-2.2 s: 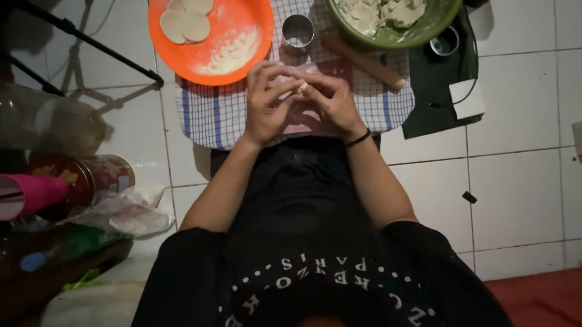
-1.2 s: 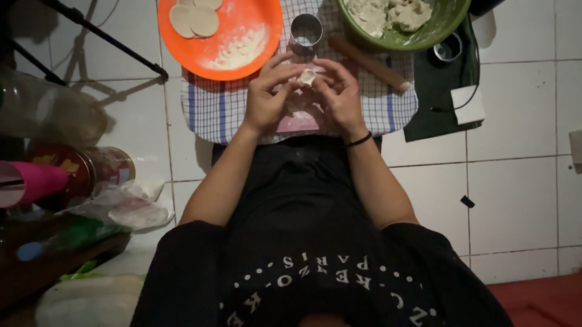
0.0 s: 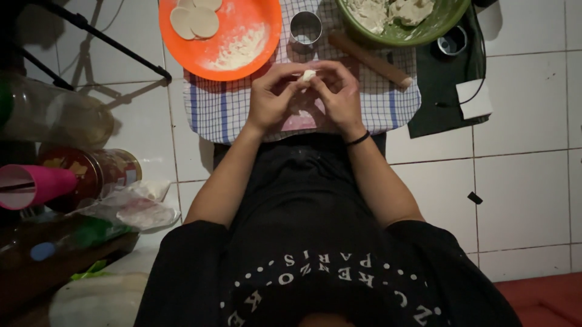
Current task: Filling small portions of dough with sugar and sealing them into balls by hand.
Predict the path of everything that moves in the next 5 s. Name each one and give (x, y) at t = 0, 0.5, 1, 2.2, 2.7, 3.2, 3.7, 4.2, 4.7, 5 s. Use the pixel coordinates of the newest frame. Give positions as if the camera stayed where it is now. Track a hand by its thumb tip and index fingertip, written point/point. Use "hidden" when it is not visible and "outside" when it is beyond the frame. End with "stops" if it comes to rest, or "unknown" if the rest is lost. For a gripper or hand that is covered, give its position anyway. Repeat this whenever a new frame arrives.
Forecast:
left hand: (304, 88)/(304, 69) (304, 87)/(305, 72) (307, 88)/(310, 75) (302, 80)/(300, 72) (306, 82)/(303, 79) (303, 82)/(302, 67) (298, 79)/(298, 68) (301, 75)/(300, 67) (301, 78)/(299, 68) (302, 81)/(299, 68)
right hand: (311, 82)/(313, 68) (309, 83)/(307, 68) (310, 80)/(305, 70) (309, 79)/(305, 70) (306, 80)/(304, 76) (306, 79)/(307, 66) (302, 81)/(306, 74) (294, 89)/(306, 63) (300, 85)/(307, 68) (302, 83)/(306, 66)

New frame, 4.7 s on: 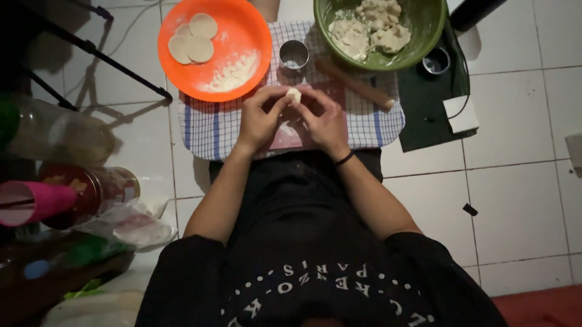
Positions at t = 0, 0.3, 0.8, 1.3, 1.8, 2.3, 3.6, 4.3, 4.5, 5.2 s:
small piece of white dough: (293, 95) (293, 95) (302, 108) (303, 106) (305, 108) (305, 106) (293, 97) (290, 102) (292, 102) (301, 93)
left hand: (292, 99)/(290, 91) (293, 102)/(290, 90) (298, 109)/(297, 98) (302, 113)/(303, 104) (304, 114)/(305, 105) (304, 112)/(305, 103) (291, 104)/(289, 94) (291, 104)/(289, 101) (288, 101)/(288, 97) (297, 107)/(296, 88)
right hand: (290, 106)/(297, 90) (292, 104)/(295, 89) (302, 114)/(303, 101) (304, 114)/(309, 104) (306, 112)/(310, 105) (308, 110)/(310, 104) (296, 105)/(294, 92) (294, 108)/(295, 101) (289, 111)/(291, 93) (300, 104)/(300, 87)

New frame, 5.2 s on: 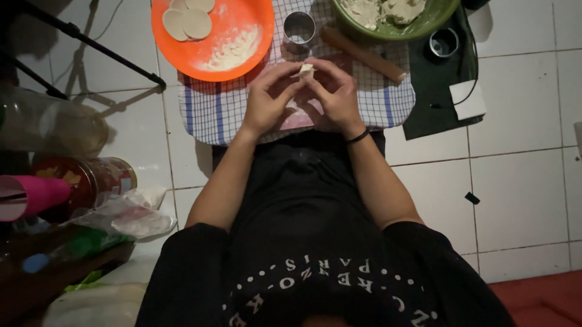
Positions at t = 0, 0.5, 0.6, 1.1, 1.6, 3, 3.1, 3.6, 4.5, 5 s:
small piece of white dough: (306, 70) (302, 77) (302, 76) (301, 80) (302, 86) (293, 81) (297, 83) (301, 87) (299, 82) (295, 84)
left hand: (302, 86)/(301, 65) (304, 91)/(301, 71) (302, 92)/(299, 72) (301, 93)/(300, 72) (301, 89)/(304, 85) (298, 86)/(294, 74) (299, 88)/(296, 75) (298, 89)/(299, 84) (300, 88)/(298, 73) (301, 90)/(297, 79)
right hand: (306, 82)/(306, 63) (302, 81)/(301, 68) (300, 81)/(299, 66) (304, 87)/(303, 73) (302, 89)/(303, 80) (298, 92)/(299, 76) (300, 89)/(301, 77) (301, 92)/(304, 85) (305, 87)/(305, 76) (299, 86)/(302, 80)

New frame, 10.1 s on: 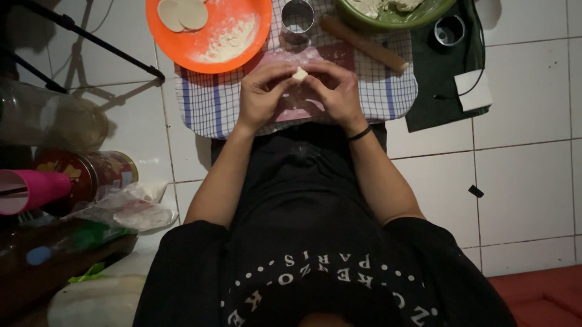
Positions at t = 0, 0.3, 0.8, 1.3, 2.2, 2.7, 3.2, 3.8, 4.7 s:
small piece of white dough: (299, 74) (300, 75) (301, 78) (303, 83) (323, 62) (332, 61) (333, 61) (332, 64) (316, 69)
right hand: (304, 82)/(304, 68) (306, 80)/(303, 68) (302, 80)/(301, 74) (309, 84)/(300, 72) (332, 59)/(318, 52) (333, 59)/(323, 53) (336, 59)/(322, 56) (330, 64)/(321, 68) (311, 74)/(305, 64)

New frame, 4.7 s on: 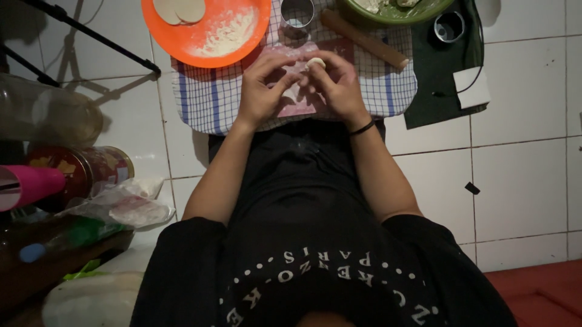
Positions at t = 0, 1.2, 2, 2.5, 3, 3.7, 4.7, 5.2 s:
small piece of white dough: (316, 64) (322, 61) (324, 65) (323, 58) (324, 64) (326, 56) (312, 65) (310, 68)
left hand: (300, 78)/(298, 62) (291, 70)/(294, 60) (291, 70)/(294, 60) (291, 70)/(295, 61) (291, 70)/(294, 60) (291, 69)/(295, 60) (306, 73)/(307, 63) (306, 77)/(307, 66)
right hand: (310, 69)/(304, 57) (314, 66)/(311, 51) (318, 65)/(312, 66) (316, 63)/(312, 53) (323, 61)/(313, 67) (323, 56)/(312, 56) (309, 70)/(312, 60) (305, 77)/(306, 59)

